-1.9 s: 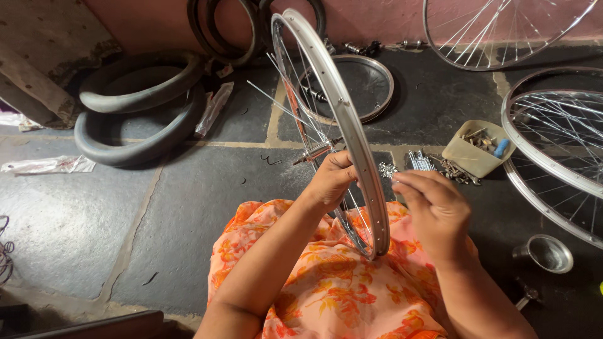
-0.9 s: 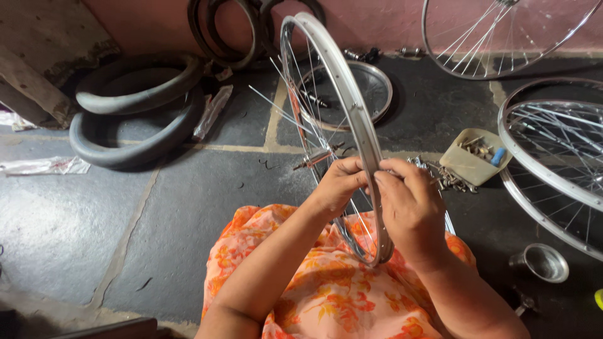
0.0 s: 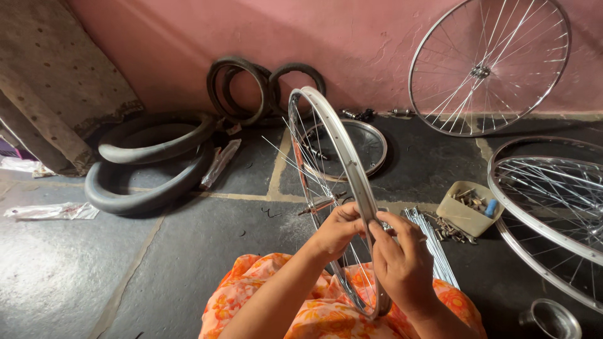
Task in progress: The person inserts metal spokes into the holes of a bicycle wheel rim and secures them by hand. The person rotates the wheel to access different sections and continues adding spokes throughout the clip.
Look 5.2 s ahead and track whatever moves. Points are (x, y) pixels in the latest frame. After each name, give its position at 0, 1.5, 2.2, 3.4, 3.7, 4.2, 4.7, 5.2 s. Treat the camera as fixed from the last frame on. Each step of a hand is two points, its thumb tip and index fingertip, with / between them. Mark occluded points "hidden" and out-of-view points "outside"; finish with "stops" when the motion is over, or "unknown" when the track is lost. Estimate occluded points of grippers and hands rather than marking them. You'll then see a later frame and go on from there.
partly laced silver bicycle wheel: (337, 198) (340, 198) (344, 198) (340, 196) (331, 189) (299, 176) stops
left hand: (366, 222)/(374, 217) (370, 219)/(378, 215) (374, 219)/(379, 218) (366, 215)/(376, 203) (349, 214)/(346, 191) (245, 209)/(254, 184) (243, 209)/(257, 187) (261, 208)/(271, 185)
right hand: (379, 235)/(372, 220) (378, 287)/(399, 265) (374, 288)/(392, 262) (365, 287)/(383, 264) (330, 274)/(346, 243) (332, 225)/(328, 216) (315, 180)/(319, 180) (301, 185)/(301, 160)

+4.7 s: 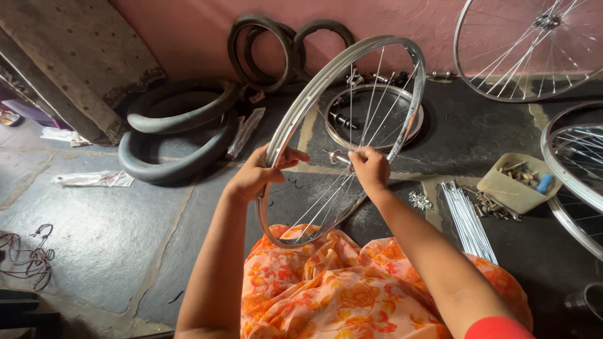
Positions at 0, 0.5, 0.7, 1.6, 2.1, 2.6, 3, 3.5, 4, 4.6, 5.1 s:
partly laced silver bicycle wheel: (339, 146) (340, 148) (340, 149) (341, 147) (351, 146) (369, 143) (373, 143) (363, 137) (349, 137) (355, 138) (358, 142)
left hand: (280, 181)/(294, 158) (298, 181)/(309, 156) (300, 182)/(308, 159) (297, 184)/(307, 156) (306, 183)/(314, 160) (299, 169)/(316, 146) (307, 161)/(327, 134) (305, 163)/(330, 121) (294, 166)/(315, 124) (300, 169)/(317, 138) (305, 182)/(317, 155)
right hand: (349, 151)/(354, 150) (336, 157)/(337, 129) (314, 139)/(333, 115) (323, 144)/(314, 142) (335, 151)/(334, 131) (329, 118)/(322, 118) (337, 117)/(330, 120) (367, 135)/(369, 116) (365, 124)/(370, 113) (349, 125)/(342, 110) (354, 125)/(356, 136)

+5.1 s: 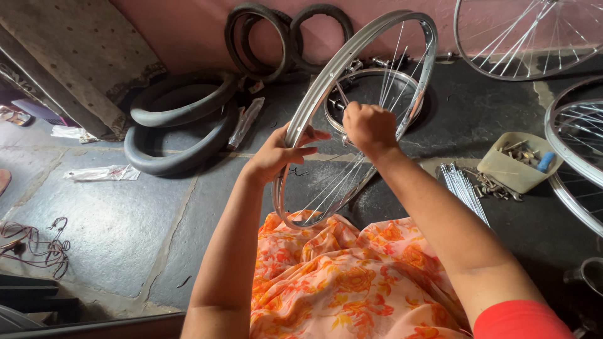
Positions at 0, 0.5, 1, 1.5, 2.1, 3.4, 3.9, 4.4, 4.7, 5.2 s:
partly laced silver bicycle wheel: (354, 122) (364, 127) (365, 128) (362, 132) (362, 124) (354, 115) (365, 128) (375, 144) (381, 145) (374, 149)
left hand: (302, 162)/(313, 136) (295, 185)/(311, 160) (330, 162)/(317, 130) (336, 156)/(354, 130) (337, 161)/(360, 122) (326, 155)/(348, 118) (375, 145)/(373, 132) (389, 167)/(409, 165) (403, 176)/(406, 180) (398, 175)/(403, 182)
right hand: (351, 106)/(354, 118) (367, 103)/(366, 97) (352, 127)/(353, 121) (404, 149)/(402, 135) (425, 190)/(431, 174) (426, 184)/(429, 181) (399, 195)/(398, 195) (392, 261)/(394, 256) (394, 266)/(395, 259) (390, 267)/(391, 262)

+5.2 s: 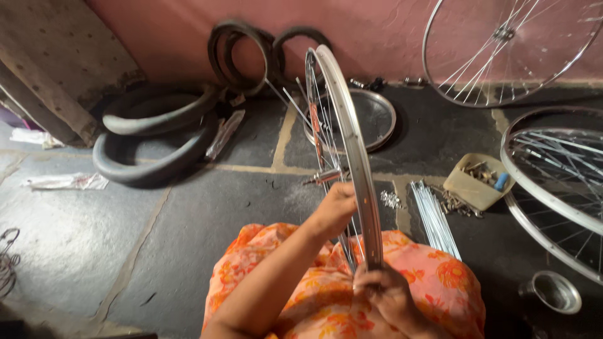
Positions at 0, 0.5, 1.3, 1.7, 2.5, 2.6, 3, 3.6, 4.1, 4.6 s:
small silver spoke nipple: hidden (398, 213) (372, 186) hidden hidden hidden hidden hidden hidden hidden
left hand: (365, 195)/(370, 202) (363, 191)/(369, 189) (367, 187)/(376, 183) (365, 188)/(374, 182) (369, 187)/(378, 181) (369, 186)/(378, 180) (369, 191)/(378, 183) (370, 189)/(381, 184) (368, 193)/(376, 186) (367, 191)/(376, 187)
right hand: (358, 288)/(359, 282) (405, 218)/(406, 210) (375, 192)/(373, 186) (369, 195)/(369, 186) (378, 190)/(377, 182) (376, 191)/(376, 182) (377, 203)/(372, 186) (396, 231)/(405, 208) (383, 248)/(391, 224) (381, 248)/(391, 226)

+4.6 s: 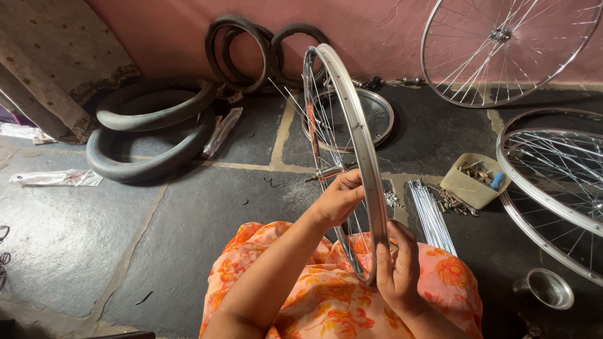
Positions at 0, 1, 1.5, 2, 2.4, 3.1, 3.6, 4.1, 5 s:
partly laced silver bicycle wheel: (345, 166) (344, 165) (344, 165) (343, 165) (344, 162) (316, 143) (318, 142) (317, 141) (327, 144)
left hand: (370, 189)/(378, 185) (369, 190)/(376, 185) (367, 187)/(375, 177) (368, 188)/(374, 187) (355, 169)/(365, 164) (257, 177)/(273, 136) (258, 175)/(272, 144) (263, 176)/(280, 141) (262, 193)/(280, 157)
right hand: (383, 245)/(393, 223) (380, 247)/(389, 225) (379, 246)/(388, 224) (379, 247)/(390, 227) (374, 240)/(386, 220) (353, 173)/(351, 163) (329, 161)/(328, 151) (311, 161)/(314, 157) (325, 134)/(324, 132)

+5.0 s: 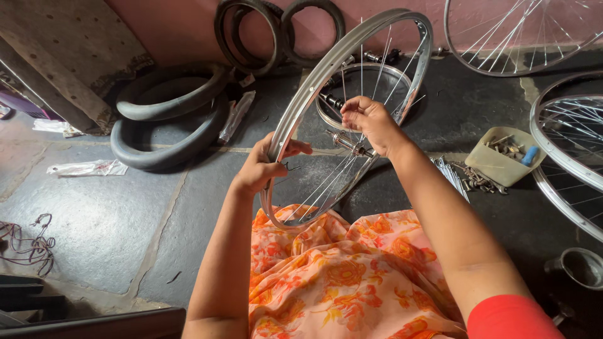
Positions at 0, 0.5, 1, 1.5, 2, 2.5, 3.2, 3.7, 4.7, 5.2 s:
partly laced silver bicycle wheel: (346, 122) (343, 119) (353, 125) (346, 116) (349, 101) (348, 97) (348, 101) (355, 113) (368, 137) (364, 140)
left hand: (282, 175)/(298, 137) (296, 199)/(295, 175) (340, 143)/(343, 115) (292, 147)/(317, 111) (278, 120)/(303, 89) (279, 111)/(300, 81) (281, 121)/(302, 92) (310, 147)/(326, 119) (396, 167)/(404, 157) (385, 159)/(392, 158)
right hand: (344, 112)/(343, 110) (336, 117)/(334, 115) (344, 130)/(342, 127) (409, 162)/(409, 158) (408, 190)/(417, 177) (411, 176)/(413, 178) (420, 170)/(422, 180) (397, 165)/(396, 163) (382, 246)/(382, 242) (377, 252)/(379, 246)

